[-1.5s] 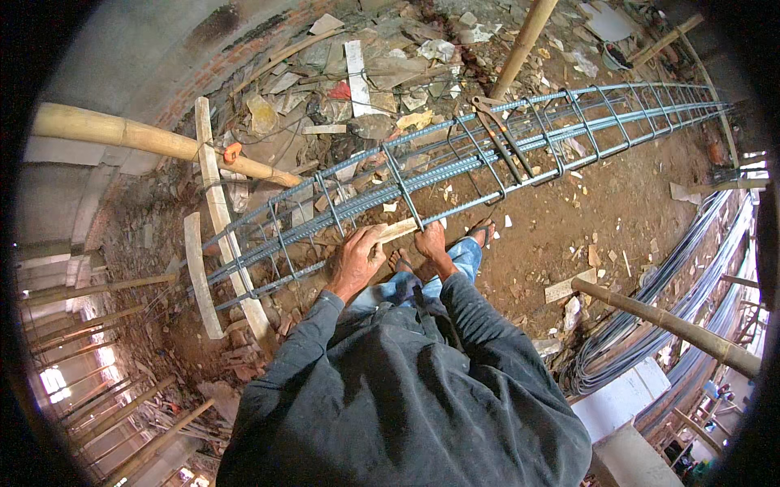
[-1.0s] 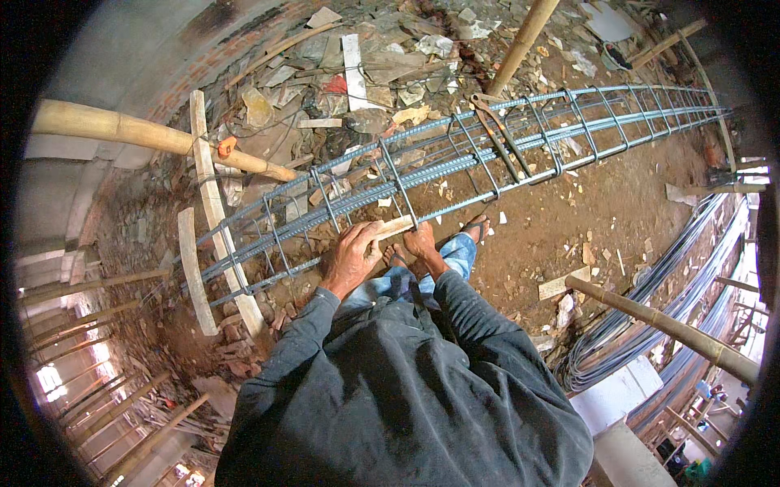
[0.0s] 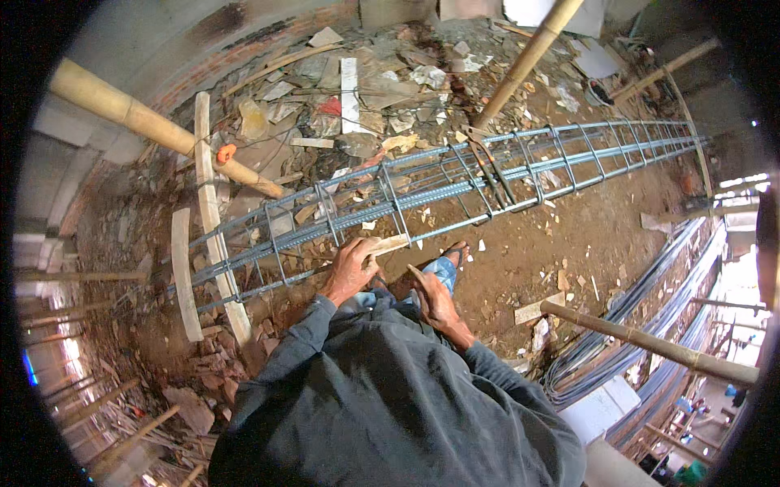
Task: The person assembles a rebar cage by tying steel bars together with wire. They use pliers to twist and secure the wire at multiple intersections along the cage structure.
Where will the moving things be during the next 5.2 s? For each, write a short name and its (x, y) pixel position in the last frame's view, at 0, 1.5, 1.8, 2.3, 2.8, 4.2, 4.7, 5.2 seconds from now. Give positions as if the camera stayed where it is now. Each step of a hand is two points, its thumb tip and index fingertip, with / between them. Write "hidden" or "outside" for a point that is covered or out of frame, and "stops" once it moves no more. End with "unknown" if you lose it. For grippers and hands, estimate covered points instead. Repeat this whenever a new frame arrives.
short wooden spacer block: (385, 246) (280, 238) (287, 235) (299, 249) stops
piece of thin tie wire: hidden (569, 265) (539, 262) (478, 243) (515, 257) (399, 225) (410, 240) (417, 250)
left hand: (372, 259)/(377, 241) (291, 247)/(273, 235) (299, 244)/(282, 233) (356, 247)/(338, 219) (486, 287)/(483, 285) (401, 243)/(399, 235) (414, 246)/(407, 236) (413, 250)/(411, 250)
right hand: (418, 295)/(411, 266) (612, 249)/(600, 221) (611, 244)/(592, 218) (472, 268)/(449, 245) (574, 197)/(565, 174) (408, 215)/(405, 209) (420, 238)/(420, 237) (426, 251)/(423, 252)

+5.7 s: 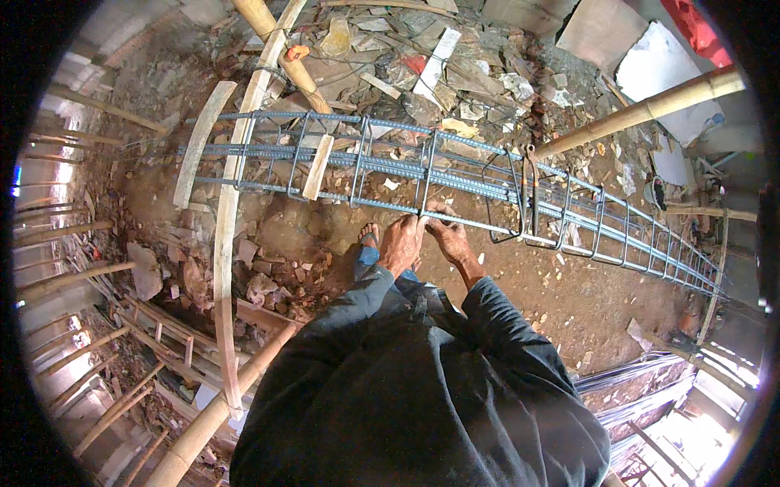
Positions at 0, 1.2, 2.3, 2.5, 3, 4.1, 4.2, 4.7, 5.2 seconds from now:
short wooden spacer block: (318, 167) (318, 167) (318, 167) (318, 167) (318, 167) (318, 167) (318, 167) (321, 155) (349, 183)
left hand: (423, 222)/(418, 223) (423, 219)/(416, 222) (414, 228)/(421, 233) (440, 203)/(439, 211) (445, 205)/(436, 208) (423, 150)/(426, 144) (373, 126)/(372, 112) (335, 169)/(319, 142) (358, 199)/(353, 161)
right hand: (432, 215)/(428, 213) (435, 199)/(439, 197) (423, 227)/(421, 229) (422, 218)/(421, 223) (417, 212)/(420, 219) (429, 225)/(431, 214) (431, 228)/(434, 219) (431, 221)/(437, 218) (410, 231)/(441, 218)

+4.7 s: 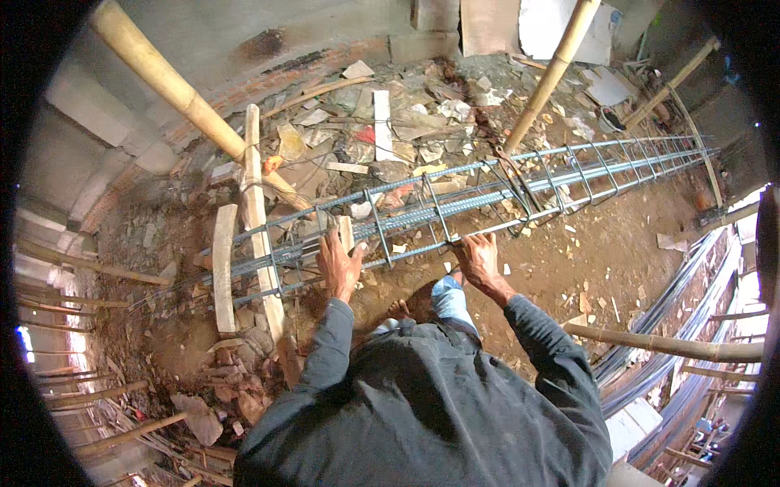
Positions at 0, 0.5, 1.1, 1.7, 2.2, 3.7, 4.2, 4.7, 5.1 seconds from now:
short wooden spacer block: (345, 235) (386, 242) (330, 235) (335, 244) stops
long-handled metal pliers: (518, 181) (518, 181) (512, 176) (537, 164) (481, 272) (477, 276) (479, 277) (475, 286) (480, 278)
piece of thin tie wire: (450, 243) (450, 243) (450, 243) (450, 243) (450, 243) (449, 248) (449, 255) stops
left hand: (358, 246)/(335, 228) (395, 254)/(373, 229) (341, 245)/(316, 226) (429, 280)/(432, 289) (425, 229)/(437, 239) (432, 246)/(442, 250) (441, 243)/(451, 244) (429, 251)/(424, 240) (438, 244)/(440, 244)
right hand: (457, 249)/(459, 244) (448, 259)/(465, 237) (514, 195)/(524, 183) (535, 180)/(533, 181) (486, 302)/(481, 296) (499, 317)/(494, 309) (497, 299)/(499, 287) (482, 306)/(490, 318) (504, 313)/(505, 288)

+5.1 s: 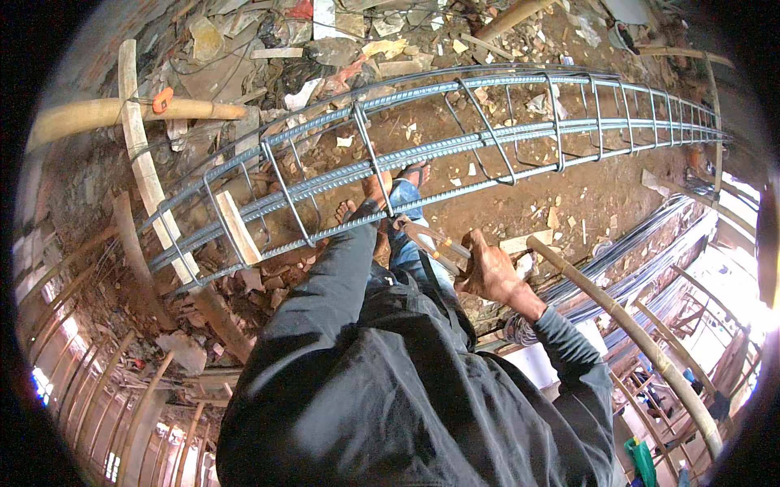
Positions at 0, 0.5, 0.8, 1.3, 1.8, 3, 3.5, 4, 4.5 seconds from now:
left hand: (388, 156)/(391, 151) (391, 155)/(414, 157) (386, 154)/(415, 159) (382, 148)/(420, 161) (375, 143)/(413, 153) (373, 144)/(412, 156) (382, 148)/(414, 159) stops
right hand: (460, 285)/(465, 249) (462, 252)/(472, 234) (469, 245)/(472, 233) (472, 264)/(472, 227) (466, 264)/(475, 230) (453, 293)/(450, 284) (471, 268)/(481, 230) (473, 260)/(479, 253) (458, 293)/(460, 287)

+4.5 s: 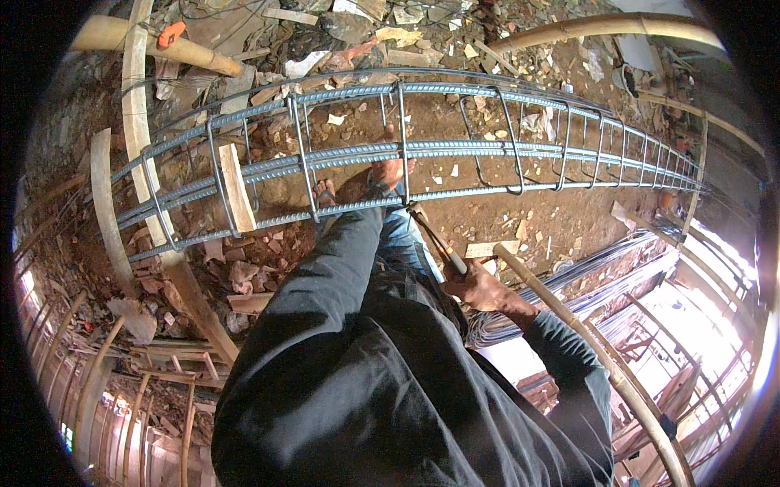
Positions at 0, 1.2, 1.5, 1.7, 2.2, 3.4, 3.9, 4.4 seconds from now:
long-handled metal pliers: (439, 245) (432, 241) (448, 237) (454, 233) (396, 229) (358, 200) (349, 186) (349, 186)
piece of thin tie wire: (408, 205) (398, 200) (395, 189) (395, 189) hidden hidden hidden hidden
rectangular steel stirrup: (511, 138) (511, 138) (511, 138) (511, 138) (511, 138) (493, 122) (467, 130) (474, 130)
left hand: (384, 129)/(408, 149) (379, 140)/(396, 154) (360, 176)/(377, 184) (401, 220)/(415, 232) (352, 206)/(355, 209) (352, 174)/(338, 172) (425, 185)/(406, 180) (357, 192)/(340, 195)
right hand: (446, 289)/(448, 282) (447, 272)/(437, 259) (451, 269)/(450, 257) (439, 264)/(459, 250) (379, 257)/(398, 234) (498, 145)/(502, 143) (466, 156)/(468, 154) (471, 154)/(473, 154)

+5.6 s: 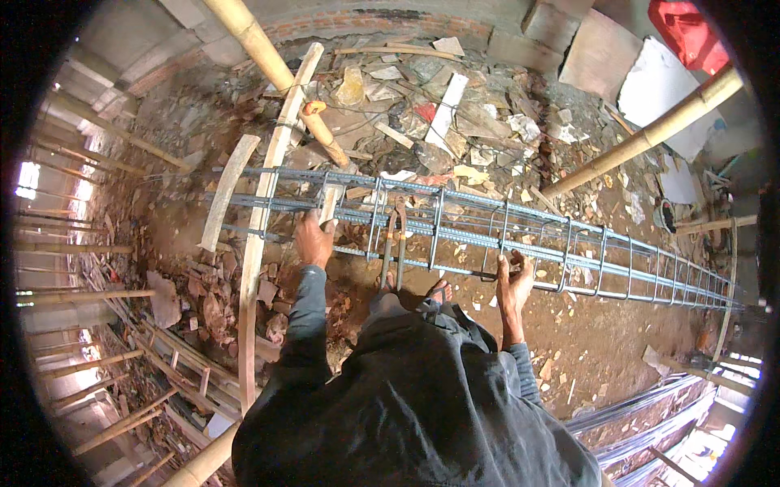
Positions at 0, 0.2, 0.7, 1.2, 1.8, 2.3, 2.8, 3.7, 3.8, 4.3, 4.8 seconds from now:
short wooden spacer block: (328, 205) (330, 202) (486, 197) (479, 196) (482, 194) (480, 196) (477, 197) (477, 199) (477, 199) (456, 179) (425, 202)
left hand: (332, 224)/(317, 215) (334, 218)/(323, 208) (472, 202)/(480, 190) (466, 203)/(474, 189) (466, 203)/(477, 189) (464, 202)/(469, 192) (465, 200)/(469, 190) (463, 203)/(468, 193) (463, 203)/(469, 192) (454, 195)/(441, 183) (443, 215)/(411, 194)
right hand: (501, 257)/(513, 255) (500, 258)/(508, 256) (495, 264)/(500, 267) (495, 262)/(500, 270) (494, 264)/(499, 270) (495, 265)/(498, 272) (488, 265)/(491, 267) (487, 273)/(500, 262) (487, 272)/(500, 261) (491, 267)/(502, 255) (506, 262)/(512, 252)

